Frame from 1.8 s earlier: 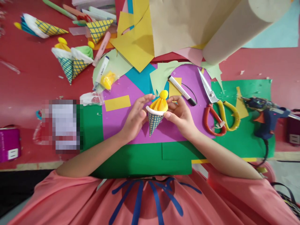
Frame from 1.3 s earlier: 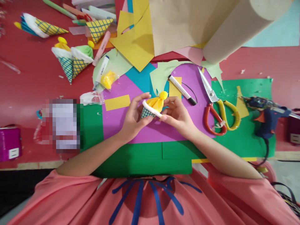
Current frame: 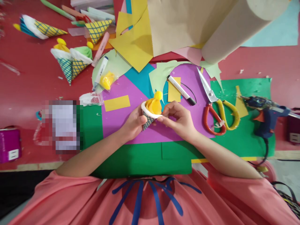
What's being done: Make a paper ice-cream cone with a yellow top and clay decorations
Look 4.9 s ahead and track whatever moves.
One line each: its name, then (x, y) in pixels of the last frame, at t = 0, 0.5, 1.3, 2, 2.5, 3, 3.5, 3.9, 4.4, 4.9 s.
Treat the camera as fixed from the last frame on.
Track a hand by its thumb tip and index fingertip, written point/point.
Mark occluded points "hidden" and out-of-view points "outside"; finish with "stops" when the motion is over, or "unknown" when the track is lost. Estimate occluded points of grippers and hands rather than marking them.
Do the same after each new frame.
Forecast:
paper ice-cream cone with yellow top: (151, 111) (148, 110) (149, 112) (149, 113) (157, 115) (159, 122) (156, 115) stops
white clay strip: (150, 114) (152, 114) (150, 120) (149, 125) (150, 123) (149, 123) (154, 112) (154, 117) stops
left hand: (147, 114)/(157, 100) (141, 99)/(156, 99) (140, 99)/(158, 99) (139, 104)/(156, 106) (153, 130)/(152, 105) (156, 137)/(153, 109) (150, 114)/(152, 108) (151, 119)/(154, 112) (153, 118)/(153, 116) (155, 119)/(155, 117)
right hand: (156, 121)/(164, 115) (158, 123)/(162, 114) (158, 121)/(162, 113) (161, 121)/(164, 112) (167, 107)/(162, 107) (164, 111)/(164, 109) (160, 113)/(160, 111) (158, 119)/(157, 115) (158, 118)/(158, 118) (158, 120)/(156, 117)

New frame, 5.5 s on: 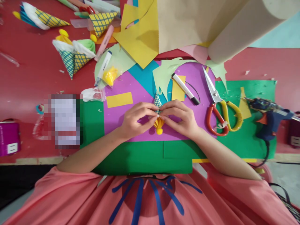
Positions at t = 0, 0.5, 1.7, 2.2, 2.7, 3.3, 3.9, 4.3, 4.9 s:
paper ice-cream cone with yellow top: (158, 112) (158, 112) (156, 108) (159, 106) (154, 97) (166, 101) (165, 105) (161, 106) (158, 103)
white clay strip: (159, 116) (159, 115) (157, 117) (162, 112) (155, 97) (172, 92) (166, 103) (160, 107) (158, 106)
left hand: (157, 117)/(158, 116) (157, 117)/(157, 116) (160, 123)/(157, 97) (153, 117)/(141, 81) (145, 99)/(142, 94) (154, 117)/(167, 112) (162, 129)/(156, 94) (160, 117)/(160, 93) (160, 117)/(156, 89)
right hand: (161, 118)/(160, 118) (160, 118)/(160, 117) (159, 123)/(161, 101) (163, 119)/(161, 98) (180, 97)/(168, 89) (182, 91)/(166, 92) (169, 107)/(163, 94) (163, 115)/(159, 96) (159, 119)/(160, 96)

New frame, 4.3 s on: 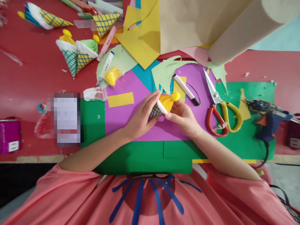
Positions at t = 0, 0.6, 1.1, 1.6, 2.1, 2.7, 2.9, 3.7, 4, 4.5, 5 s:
paper ice-cream cone with yellow top: (162, 106) (159, 103) (163, 111) (161, 113) (160, 113) (159, 112) (160, 111) (153, 110) (150, 116) (153, 121) (158, 118)
white clay strip: (162, 108) (160, 106) (163, 110) (162, 112) (163, 114) (163, 112) (160, 114) (155, 120) (152, 125) (154, 132) (158, 128)
left hand: (161, 117)/(162, 93) (162, 117)/(158, 89) (156, 113)/(155, 106) (157, 115)/(157, 108) (157, 116)/(158, 112) (158, 115)/(158, 113) (157, 120)/(154, 103) (156, 131)/(154, 89) (162, 136)/(155, 92) (165, 142)/(160, 97) (160, 146)/(155, 94)
right hand: (164, 115)/(160, 96) (160, 119)/(161, 96) (164, 114)/(159, 105) (161, 117)/(156, 106) (159, 121)/(153, 105) (159, 115)/(152, 106) (160, 115)/(156, 102) (158, 123)/(152, 108) (158, 125)/(145, 114) (162, 113)/(140, 119) (167, 110)/(148, 120)

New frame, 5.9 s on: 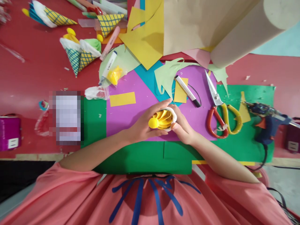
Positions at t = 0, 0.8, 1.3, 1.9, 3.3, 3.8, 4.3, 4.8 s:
paper ice-cream cone with yellow top: (163, 119) (160, 111) (160, 109) (160, 109) (163, 116) (162, 115) stops
white clay strip: (172, 114) (168, 113) (161, 108) (159, 107) (166, 116) (165, 114) (165, 115) (163, 116)
left hand: (166, 137)/(168, 102) (161, 126)/(157, 89) (159, 120)/(154, 90) (158, 117)/(146, 80) (163, 124)/(162, 96) (161, 123)/(160, 93) stops
right hand: (172, 127)/(155, 111) (167, 115)/(159, 106) (159, 120)/(160, 103) (157, 120)/(163, 103) (168, 112)/(159, 118) (165, 111)/(160, 113) (162, 115)/(157, 111) (166, 108)/(156, 115)

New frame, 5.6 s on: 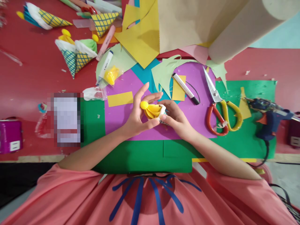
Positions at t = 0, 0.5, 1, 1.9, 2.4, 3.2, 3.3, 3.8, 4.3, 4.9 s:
white clay strip: (162, 111) (164, 111) (162, 113) (162, 111) (161, 110) (157, 107) (156, 106) (162, 109) stops
left hand: (160, 125)/(148, 84) (161, 125)/(151, 87) (159, 123)/(153, 87) (158, 119)/(154, 87) (158, 118)/(155, 89) (150, 107)/(148, 85) (149, 108)/(148, 84) (158, 116)/(157, 96) stops
right hand: (159, 114)/(159, 105) (162, 114)/(160, 106) (161, 116)/(158, 110) (159, 114)/(156, 116) (159, 113)/(155, 117) (161, 115)/(156, 113) (162, 115)/(156, 110) (160, 111)/(163, 118) stops

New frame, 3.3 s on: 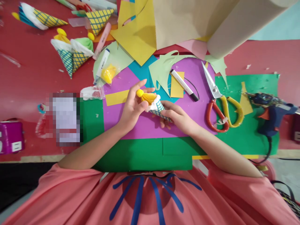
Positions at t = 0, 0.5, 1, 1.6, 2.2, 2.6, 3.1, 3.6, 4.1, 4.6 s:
paper ice-cream cone with yellow top: (154, 105) (157, 106) (157, 107) (157, 107) (155, 104) (153, 103) (151, 100) (151, 100) (152, 101) (150, 100)
white clay strip: (154, 104) (160, 107) (161, 107) (160, 107) (154, 102) (154, 102) (154, 100) (154, 101) (154, 102) (150, 100)
left hand: (146, 105)/(145, 81) (156, 114)/(154, 93) (156, 115)/(155, 95) (155, 114)/(154, 93) (145, 102)/(145, 83) (148, 107)/(144, 82) (149, 105)/(146, 86) (150, 104)/(147, 86) (150, 103)/(146, 85) (148, 105)/(142, 78)
right hand: (160, 112)/(155, 108) (158, 108)/(161, 115) (157, 108)/(164, 117) (159, 108)/(163, 116) (161, 106)/(156, 109) (154, 104)/(155, 106) (148, 103)/(155, 104) (151, 103)/(157, 106) (153, 104)/(155, 104) (152, 107)/(157, 100)

